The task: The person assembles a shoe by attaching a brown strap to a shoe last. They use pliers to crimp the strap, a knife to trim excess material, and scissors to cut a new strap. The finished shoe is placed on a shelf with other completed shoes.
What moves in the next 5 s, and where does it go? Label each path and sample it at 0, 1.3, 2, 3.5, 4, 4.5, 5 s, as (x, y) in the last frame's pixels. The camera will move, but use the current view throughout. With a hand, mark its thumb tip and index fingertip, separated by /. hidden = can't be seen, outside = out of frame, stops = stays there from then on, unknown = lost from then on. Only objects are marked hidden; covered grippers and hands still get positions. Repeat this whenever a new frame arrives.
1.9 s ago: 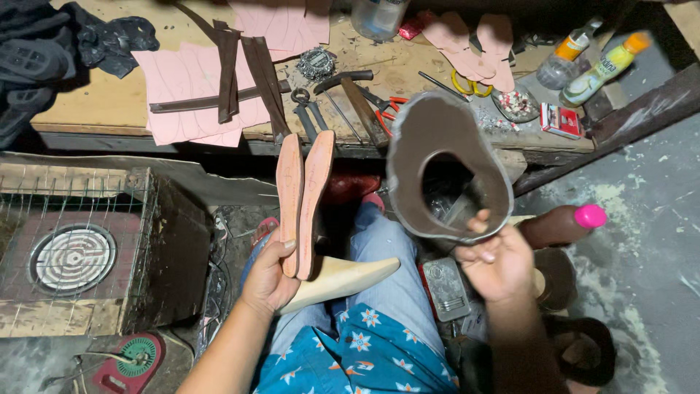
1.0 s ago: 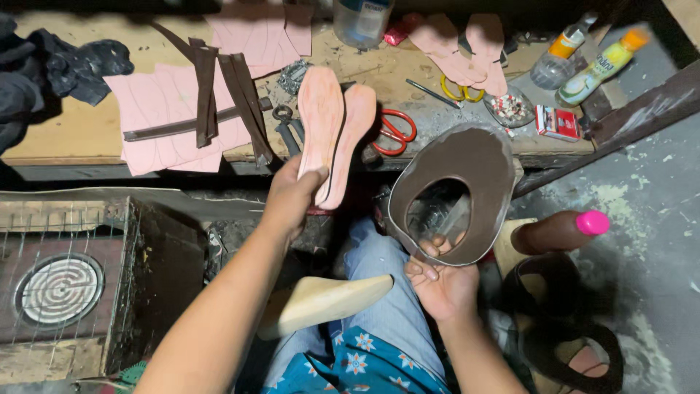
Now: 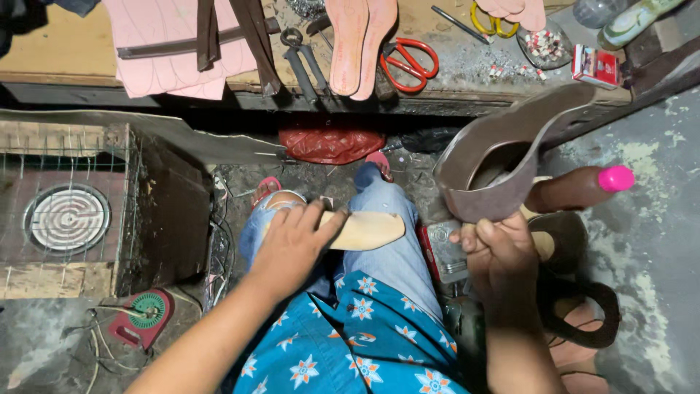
pink insole with brown underside: (347, 38) (347, 38) (347, 38) (347, 38) (362, 4) outside (242, 191)
brown leather shoe upper: (505, 153) (343, 171) (335, 179) (447, 22) stops
pale wooden shoe last: (350, 230) (335, 234) (335, 234) (338, 221) (335, 221) (333, 230) (349, 228)
left hand: (322, 251)/(341, 211) (245, 175)/(273, 174) (234, 180)/(249, 174) (305, 234)/(311, 213) (306, 235)/(308, 213) (304, 245)/(297, 219) (284, 195)/(297, 185)
right hand: (480, 225)/(478, 204) (410, 132)/(399, 130) (403, 144)/(396, 141) (342, 102)/(355, 53) (364, 65)/(371, 35) (395, 44)/(397, 7) (347, 141)/(358, 111)

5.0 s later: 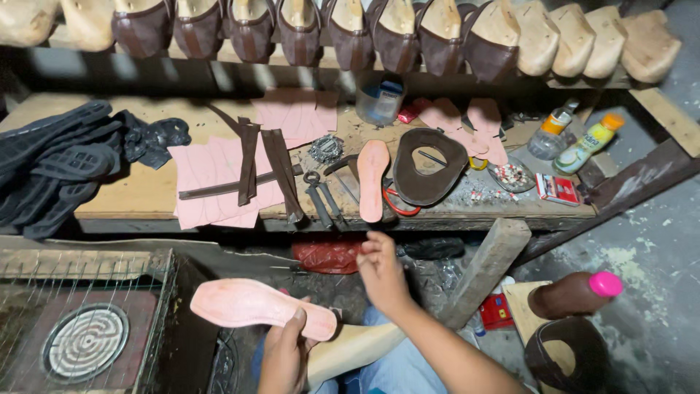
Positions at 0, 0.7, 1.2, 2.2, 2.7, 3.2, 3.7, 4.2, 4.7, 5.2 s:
pink insole with brown underside: (262, 308) (272, 304) (275, 303) (291, 297) (265, 300) (211, 332) (240, 354) (258, 359) (264, 389) (284, 388)
pink insole: (372, 180) (374, 184) (388, 211) hidden hidden hidden hidden hidden hidden hidden
hammer with wooden handle: (352, 169) (352, 169) (352, 169) (352, 169) (352, 169) (358, 175) (297, 334) (303, 369) (282, 373) (294, 374)
left hand: (299, 310)/(311, 299) (320, 302)/(323, 288) (324, 301)/(327, 288) (312, 314)/(316, 299) (287, 340)/(280, 312) (153, 361)/(149, 330) (245, 343)/(255, 321) (270, 352)/(274, 348) (250, 329)/(273, 327) (241, 317)/(268, 315)
right hand: (356, 259)/(364, 233) (385, 229)/(386, 215) (408, 269)/(406, 253) outside (375, 217)/(373, 190) (384, 209)/(380, 192) (369, 331)/(356, 310) (378, 344)/(367, 328) (377, 342)/(365, 323) (374, 345)/(361, 342)

